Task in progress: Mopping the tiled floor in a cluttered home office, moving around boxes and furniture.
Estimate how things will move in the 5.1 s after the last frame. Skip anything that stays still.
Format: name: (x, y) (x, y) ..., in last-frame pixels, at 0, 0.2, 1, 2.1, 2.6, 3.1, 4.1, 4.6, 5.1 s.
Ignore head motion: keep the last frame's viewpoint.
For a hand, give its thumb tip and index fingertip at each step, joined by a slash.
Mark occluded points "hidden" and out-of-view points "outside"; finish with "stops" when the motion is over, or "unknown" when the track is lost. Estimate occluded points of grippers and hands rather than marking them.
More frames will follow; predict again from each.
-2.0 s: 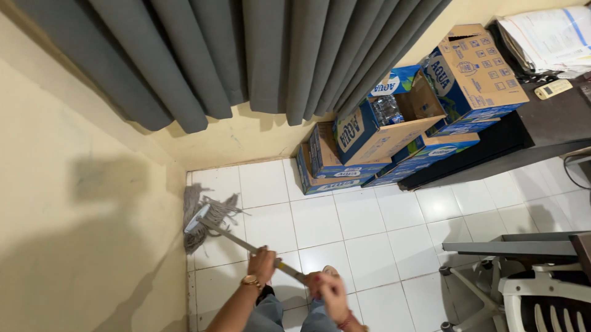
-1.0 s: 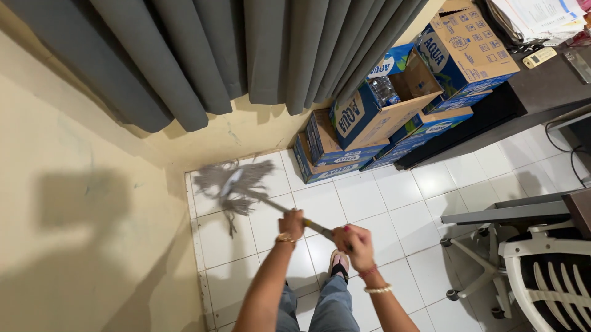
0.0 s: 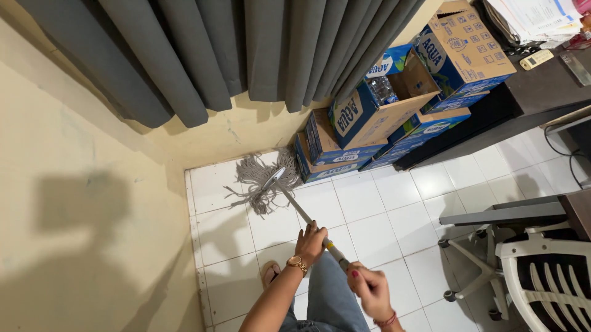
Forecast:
grey string mop: (276, 184) (269, 183) (243, 224) (361, 232) (282, 267) (375, 204) (341, 241) (313, 243) (399, 233)
left hand: (317, 242)/(323, 239) (317, 236)/(321, 234) (298, 253)/(301, 253) (416, 258)/(414, 258) (330, 269)/(332, 273) (430, 266)/(431, 265) (374, 248)/(378, 250) (372, 267)/(369, 266) (416, 275)/(404, 280)
right hand: (355, 269)/(360, 292) (360, 252)/(367, 275) (356, 265)/(368, 282) (529, 259)/(529, 278) (402, 286)/(400, 294) (481, 294)/(474, 310) (487, 233)/(483, 258) (452, 267)/(461, 287) (452, 308)/(462, 330)

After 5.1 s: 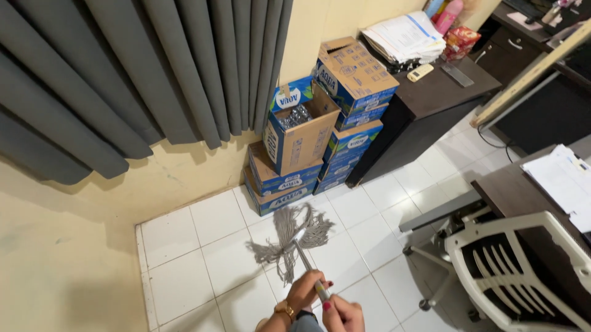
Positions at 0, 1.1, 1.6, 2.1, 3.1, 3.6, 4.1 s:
grey string mop: (295, 242) (265, 274) (359, 228) (296, 258) (319, 252) (239, 287) (328, 252)
left hand: (330, 282)/(319, 290) (320, 285)/(314, 295) (377, 273)/(373, 279) (354, 274)/(355, 270) (371, 267)/(369, 267) (291, 291)/(294, 295) (372, 281)/(371, 286)
right hand: (327, 302)/(337, 322) (350, 293)/(365, 314) (415, 302)/(420, 315) (416, 268)/(424, 281) (433, 254)/(439, 269) (328, 305)/(343, 309) (409, 300)/(427, 313)

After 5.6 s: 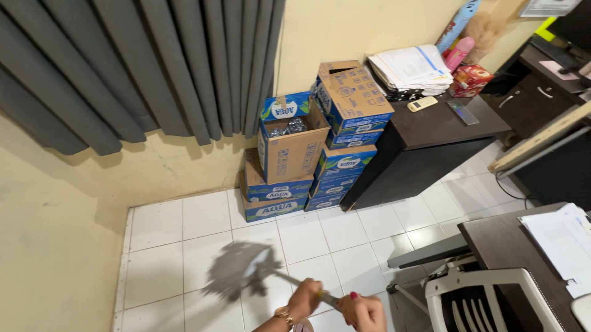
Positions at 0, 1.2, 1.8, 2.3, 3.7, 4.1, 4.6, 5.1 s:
grey string mop: (260, 267) (167, 299) (321, 235) (253, 268) (298, 244) (202, 278) (247, 256) (311, 248)
left hand: (328, 292)/(319, 298) (263, 308)/(265, 307) (345, 290)/(339, 291) (327, 294)/(322, 292) (324, 285)/(322, 288) (279, 289)/(277, 288) (313, 283)/(313, 283) (323, 291)/(330, 290)

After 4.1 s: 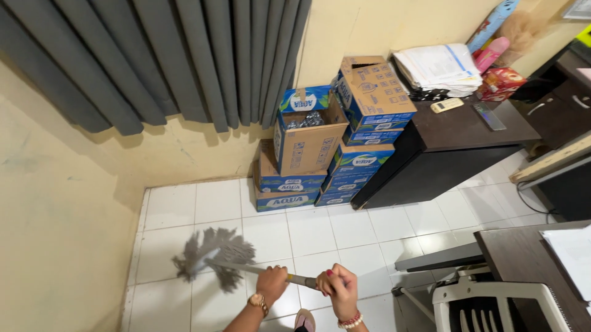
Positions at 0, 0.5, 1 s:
grey string mop: (212, 262) (258, 245) (322, 243)
left hand: (287, 280)/(285, 279) (321, 278)/(320, 278) (331, 287)/(338, 287)
right hand: (329, 271)/(335, 287) (356, 295)/(366, 318) (328, 312)/(342, 327)

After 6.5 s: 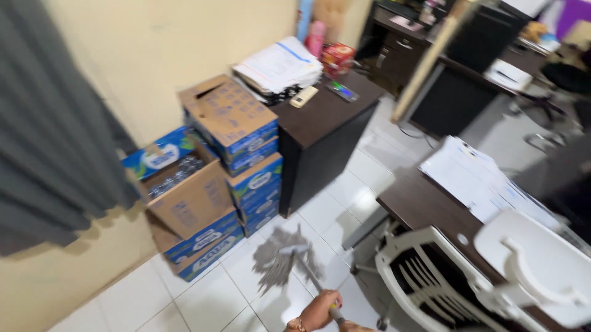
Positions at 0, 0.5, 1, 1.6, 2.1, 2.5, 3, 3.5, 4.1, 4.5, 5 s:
grey string mop: (295, 253) (274, 265) (285, 306) outside (289, 292) (309, 317) outside (251, 307) outside outside (286, 328)
left hand: (332, 310)/(339, 308) outside outside outside outside outside outside outside outside outside outside

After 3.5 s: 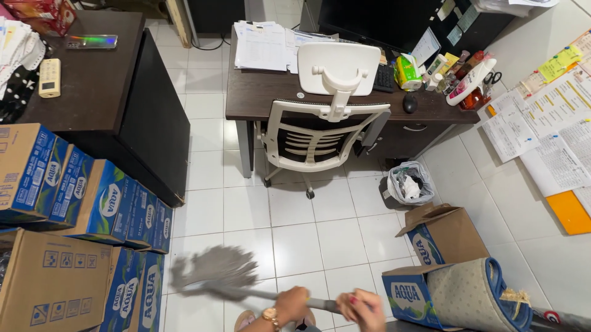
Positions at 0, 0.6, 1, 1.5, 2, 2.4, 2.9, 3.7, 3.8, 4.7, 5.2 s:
grey string mop: (212, 285) (278, 246) (339, 232) (248, 263) (289, 256) (340, 253) (245, 292) (331, 247) (348, 246) (234, 290) (336, 262)
left hand: (308, 311)/(303, 307) (337, 287)/(341, 286) (347, 292)/(342, 294) (308, 298)/(306, 303) (340, 306)/(335, 311) (370, 310)/(364, 312) (311, 323)/(312, 317) (349, 304)/(349, 311) (354, 310)/(353, 315) (304, 308)/(313, 303) (364, 315)/(364, 319)
right hand: (349, 297)/(354, 319) (352, 304)/(363, 328) (316, 325)/outside (331, 319)/outside outside outside outside outside outside (353, 314)/outside outside

